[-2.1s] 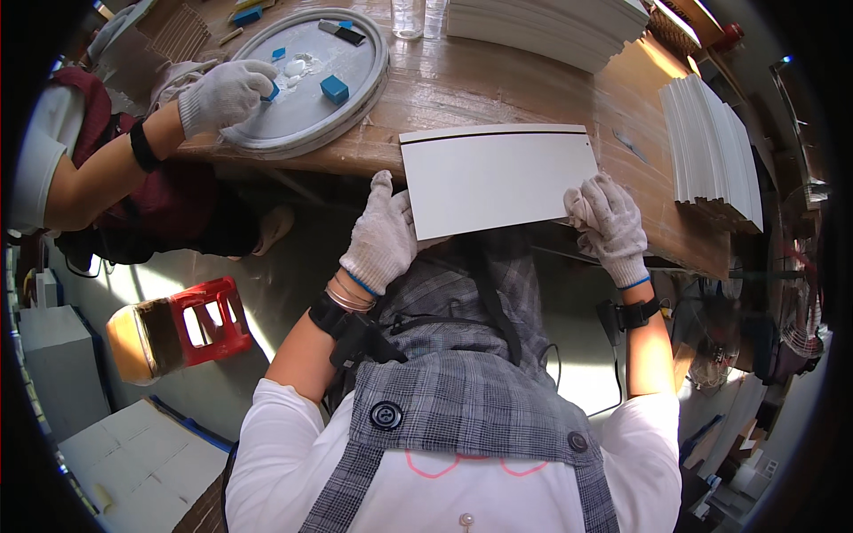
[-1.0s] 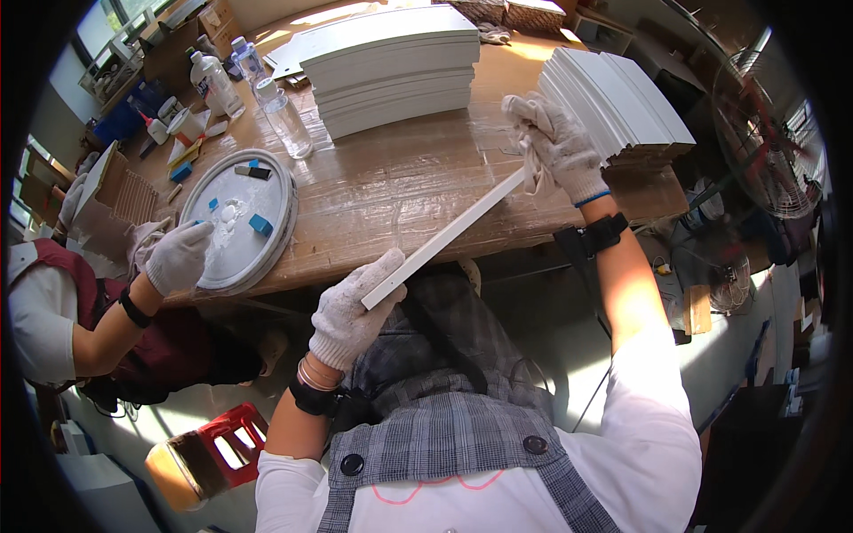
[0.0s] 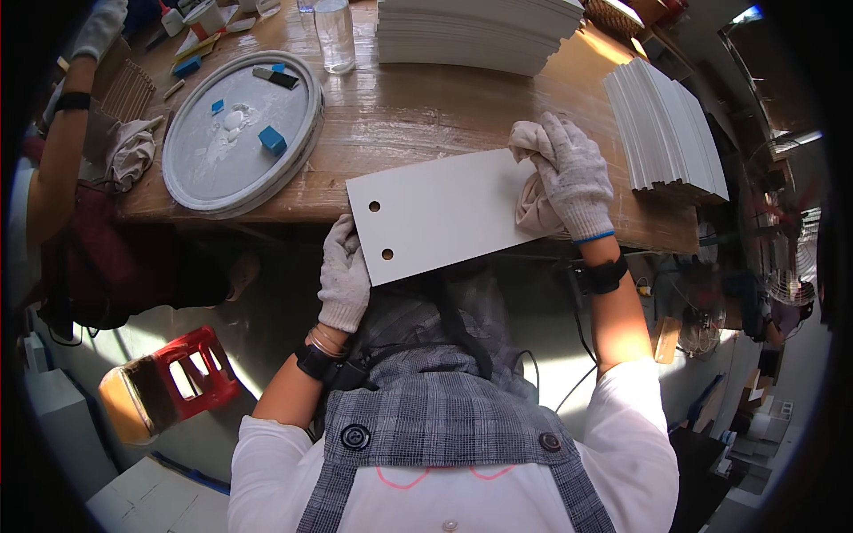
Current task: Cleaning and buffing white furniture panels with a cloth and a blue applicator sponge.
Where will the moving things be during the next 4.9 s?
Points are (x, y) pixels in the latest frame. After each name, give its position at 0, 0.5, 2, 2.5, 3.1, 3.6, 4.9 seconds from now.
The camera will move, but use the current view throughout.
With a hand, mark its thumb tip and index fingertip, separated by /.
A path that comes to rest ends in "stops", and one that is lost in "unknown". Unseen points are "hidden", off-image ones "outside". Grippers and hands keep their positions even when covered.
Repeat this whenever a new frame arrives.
beige wiping cloth: (533, 184) (358, 257) (488, 198) (487, 199) (486, 200) (485, 200) (612, 190)
left hand: (369, 244)/(348, 215) (324, 247)/(383, 232) (377, 209)/(360, 212) (374, 206)/(357, 210) (373, 206)/(357, 209) (329, 220)/(321, 214) (358, 236)/(369, 235)
right hand: (544, 159)/(551, 122) (375, 269)/(347, 233) (494, 188)/(498, 152) unknown

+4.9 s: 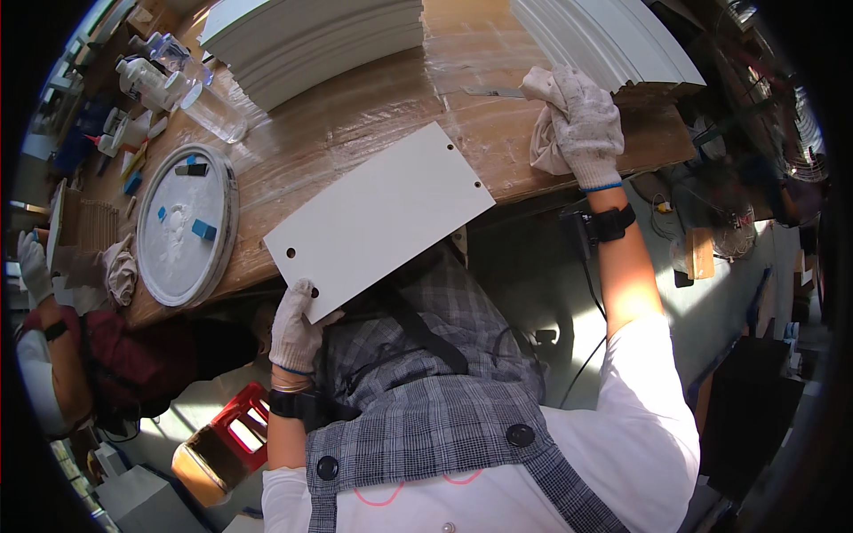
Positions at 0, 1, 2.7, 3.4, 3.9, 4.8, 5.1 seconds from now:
white grooved furniture panel: (380, 221) (366, 220) (360, 233) (352, 246) (341, 242) (348, 245) (348, 245)
beige wiping cloth: (546, 127) hidden (524, 120) stops
blue applicator sponge block: (203, 229) (203, 229) (203, 229) (203, 229) (208, 229) (189, 206) (192, 203)
left hand: (300, 282)/(314, 275) (302, 294)/(292, 274) (309, 290)/(328, 273) (319, 291)/(340, 273) (320, 287)/(340, 269) (323, 284)/(346, 267) (323, 283)/(348, 265)
right hand: (554, 108)/(556, 70) (473, 149)/(461, 129) (439, 171)/(437, 174) (213, 242)/(220, 201) (215, 237)/(205, 219) (186, 226)/(187, 196) (189, 214)/(187, 190)

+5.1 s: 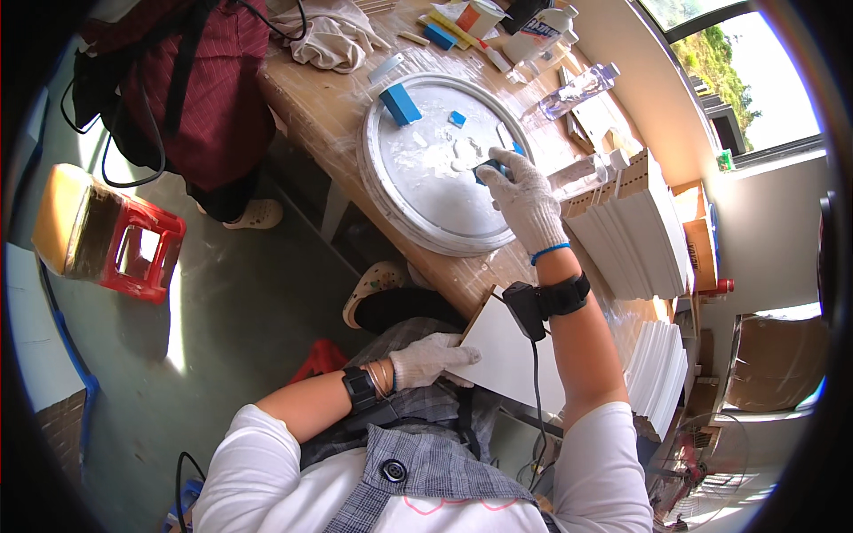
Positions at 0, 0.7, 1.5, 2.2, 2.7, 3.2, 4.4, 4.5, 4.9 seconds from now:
blue applicator sponge block: (489, 171) (478, 170) (478, 168) (507, 211) (524, 282) (498, 289) (534, 280) (532, 295) (512, 340)
left hand: (477, 351)/(485, 353) (480, 353)/(486, 357) (479, 352)/(487, 356) (478, 348)/(487, 347) (472, 344)/(481, 352) (475, 344)/(483, 351) (472, 356)/(480, 347) (468, 350)/(479, 346) (453, 333)/(464, 338)
right hand: (482, 174)/(495, 156) (472, 174)/(482, 152) (475, 175)/(482, 150) (513, 213)/(519, 190) (539, 284)/(525, 266) (507, 298)/(498, 269) (533, 296)/(548, 263) (537, 306)/(546, 273) (524, 352)/(527, 323)

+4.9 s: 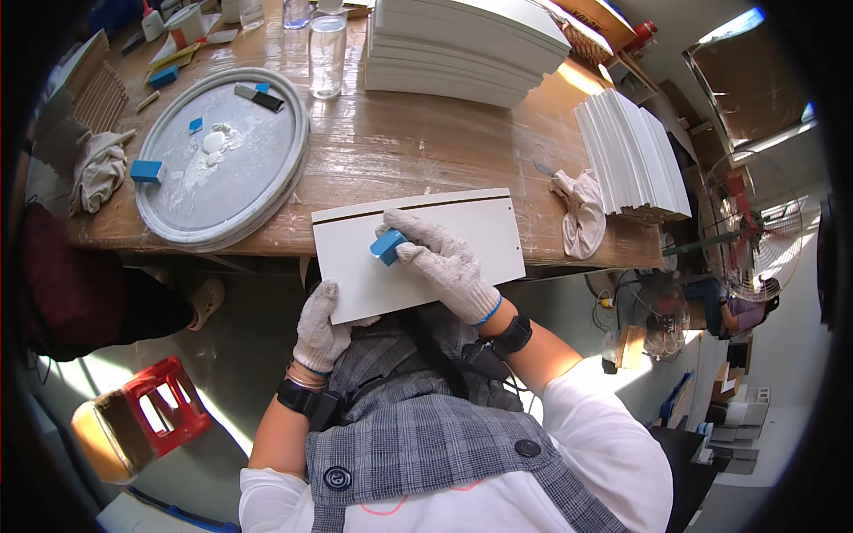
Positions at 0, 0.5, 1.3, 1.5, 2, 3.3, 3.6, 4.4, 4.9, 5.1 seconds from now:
blue applicator sponge block: (389, 245) (558, 214) (442, 183) (253, 191) (239, 190) stops
left hand: (329, 284)/(356, 275) (316, 284)/(337, 274) (322, 284)/(345, 272) (333, 285)/(356, 275) (321, 281)/(341, 267) (324, 287)/(350, 279) (323, 285)/(348, 275) (325, 279)/(348, 270) (335, 271)/(354, 261) (332, 268)/(352, 258)
right hand: (402, 250)/(391, 217) (573, 220)/(568, 203) (455, 188)/(450, 164) (269, 225)/(257, 171) (308, 231)/(308, 182) (483, 197)/(497, 199) (478, 198)/(495, 199) (536, 216)/(530, 211) (468, 309)/(450, 314) (453, 294)/(438, 302)

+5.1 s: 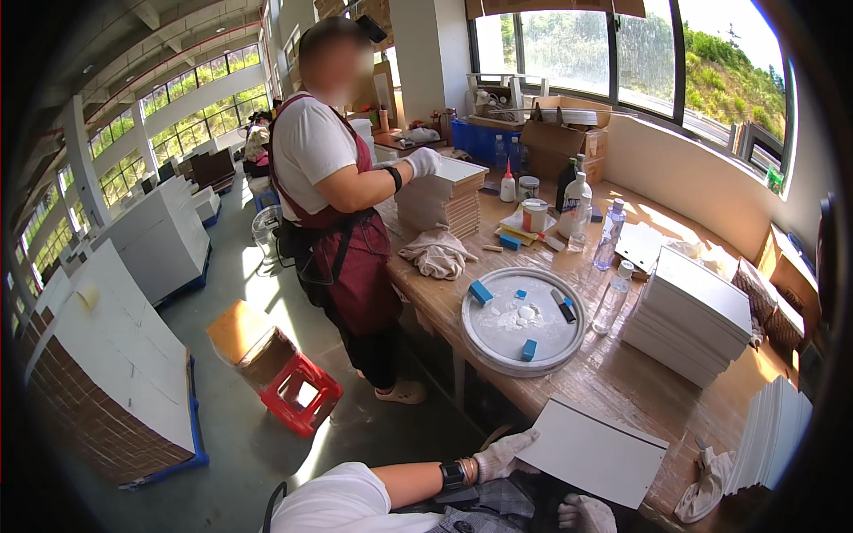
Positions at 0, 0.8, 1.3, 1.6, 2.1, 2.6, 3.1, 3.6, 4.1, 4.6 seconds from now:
white grooved furniture panel: (594, 453) (643, 473) (625, 457) (622, 460) (676, 452) (716, 465) (661, 450) (626, 409) (707, 448) hidden
left hand: (533, 432)/(545, 438) (539, 439)/(552, 438) (605, 416)/(614, 393) (628, 382)/(640, 337) (619, 449)/(627, 384) (570, 478)/(597, 435) (599, 470)/(612, 448) (580, 418)/(587, 417) (643, 448)/(642, 443) (607, 407)/(609, 392)
right hand: (583, 498)/(568, 500) (653, 496)/(644, 486) (621, 493)/(634, 473) (613, 485)/(615, 470) (650, 496)/(659, 482) (692, 501)/(707, 497) (653, 488)/(666, 487) (596, 498)/(603, 481) (653, 528)/(649, 517) unknown

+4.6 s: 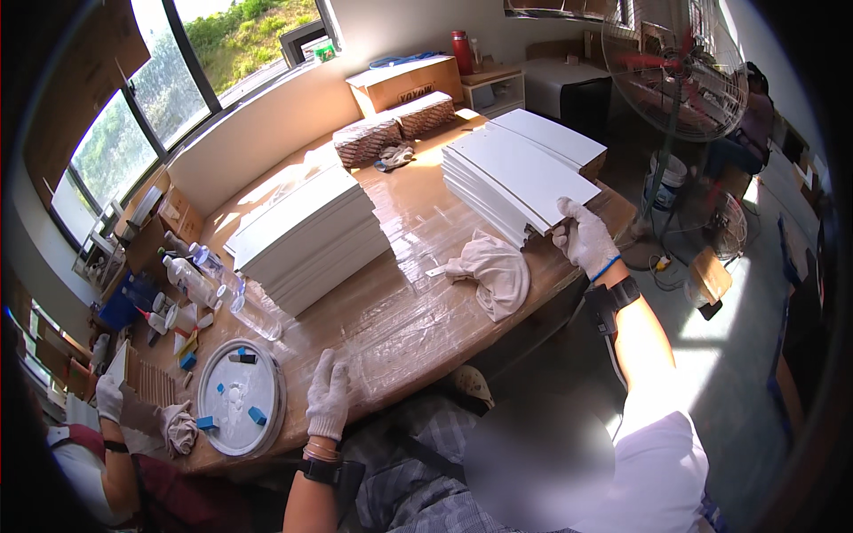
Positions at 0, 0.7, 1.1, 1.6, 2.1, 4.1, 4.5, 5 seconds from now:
white grooved furniture panel: (522, 171) (516, 166) (512, 160) (506, 159) stops
beige wiping cloth: (492, 273) (492, 273) (492, 273) (492, 273) (492, 273) (468, 272) (509, 270) (342, 461)
white grooved furniture panel: (296, 213) (296, 213) (296, 213) (296, 213) (296, 213) (391, 372) (386, 375) (400, 382)
left hand: (338, 369)/(330, 356) (334, 363)/(330, 351) (337, 368)/(334, 355) (346, 366)/(341, 354) (347, 365)/(347, 353) (337, 421)/(345, 407) (316, 403)/(335, 389) (317, 417)/(345, 393)
right hand: (563, 200)/(559, 202) (533, 219)/(553, 183) (528, 206)/(538, 177) (514, 202)/(525, 164) (344, 213)/(352, 163) (461, 301)/(451, 258) (506, 249)/(496, 223) (344, 455)/(313, 429)

